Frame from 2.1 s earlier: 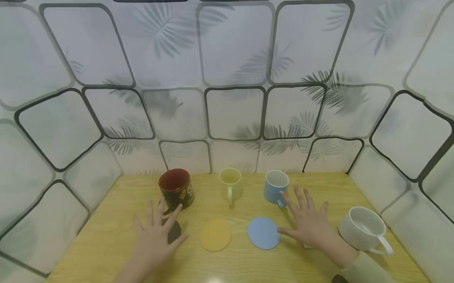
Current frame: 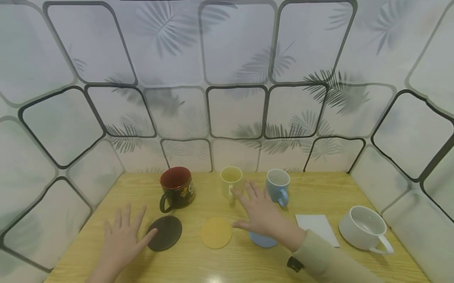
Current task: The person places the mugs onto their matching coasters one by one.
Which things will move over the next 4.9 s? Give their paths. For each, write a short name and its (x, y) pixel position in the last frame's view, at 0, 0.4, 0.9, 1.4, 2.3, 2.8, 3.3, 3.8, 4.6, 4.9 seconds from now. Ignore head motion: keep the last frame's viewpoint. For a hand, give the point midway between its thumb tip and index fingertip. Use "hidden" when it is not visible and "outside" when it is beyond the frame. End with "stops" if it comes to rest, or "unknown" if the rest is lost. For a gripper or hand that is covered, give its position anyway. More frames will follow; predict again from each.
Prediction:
left hand: (152, 218) (151, 224) (153, 227) (157, 230) (154, 235) stops
right hand: (232, 206) (224, 207) (214, 209) (205, 211) (192, 212) (182, 211) (173, 210) (165, 214) (161, 210) (159, 207)

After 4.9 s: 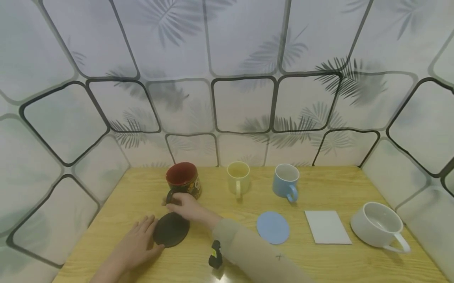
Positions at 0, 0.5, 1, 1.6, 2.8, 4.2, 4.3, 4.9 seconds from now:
black patterned mug with red interior: (184, 182) (184, 181) (184, 183) (184, 184) (177, 194) (166, 210) (166, 211) (165, 215)
right hand: (165, 204) (165, 205) (166, 207) (166, 210) (156, 224) (143, 247) (143, 247) (142, 251)

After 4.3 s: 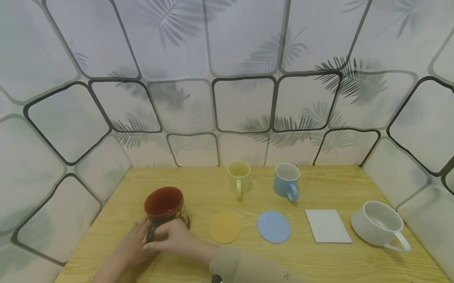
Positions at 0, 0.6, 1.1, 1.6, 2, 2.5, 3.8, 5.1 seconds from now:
black patterned mug with red interior: (167, 210) (166, 214) (166, 216) (165, 217) (166, 217) (166, 217) (168, 221) (168, 221)
left hand: (160, 233) (159, 234) (160, 234) (158, 235) (160, 234) (161, 236) (149, 227) (156, 208)
right hand: (145, 245) (144, 249) (143, 253) (144, 254) (148, 252) (156, 248) (180, 216) (214, 184)

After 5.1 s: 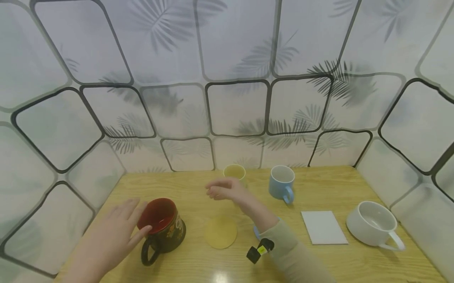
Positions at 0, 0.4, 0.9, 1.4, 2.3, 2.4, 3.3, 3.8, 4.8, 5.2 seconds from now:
left hand: (150, 215) (162, 216) (178, 221) (190, 227) (207, 241) (208, 242) (212, 240) stops
right hand: (209, 188) (217, 184) (228, 183) (236, 184) (242, 193) (243, 193) (242, 195) (240, 194) (237, 193) (235, 194)

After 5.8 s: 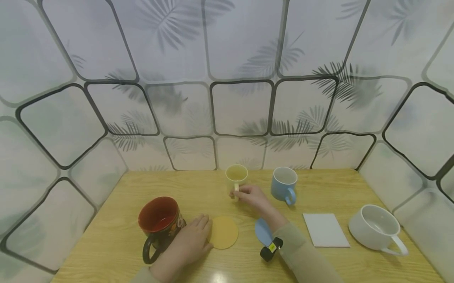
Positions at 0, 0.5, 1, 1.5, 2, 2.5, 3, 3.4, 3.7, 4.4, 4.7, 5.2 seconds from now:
small yellow mug: (237, 181) (237, 180) (237, 181) (239, 181) (239, 182) (240, 184) (238, 189) (235, 194) (232, 198) (227, 208) (226, 210) (224, 214)
right hand: (232, 192) (231, 195) (231, 194) (233, 194) (233, 196) (234, 200) (232, 206) (229, 213) (226, 219) (221, 229) (219, 233) (217, 236)

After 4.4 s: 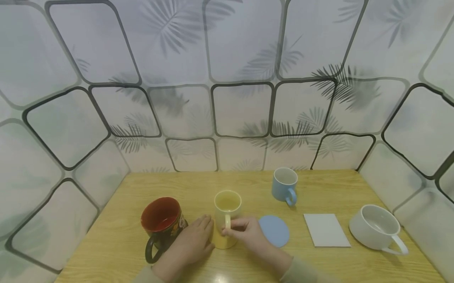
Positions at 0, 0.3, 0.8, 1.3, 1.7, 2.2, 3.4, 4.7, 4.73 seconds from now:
small yellow mug: (228, 208) (227, 211) (225, 214) (223, 217) stops
left hand: (213, 233) (213, 233) (213, 232) (214, 232) (215, 233) (214, 234) (214, 231) (210, 223) (210, 223)
right hand: (222, 229) (220, 233) (218, 236) (215, 239) (213, 242) (213, 244) (215, 245) (227, 234) (227, 234)

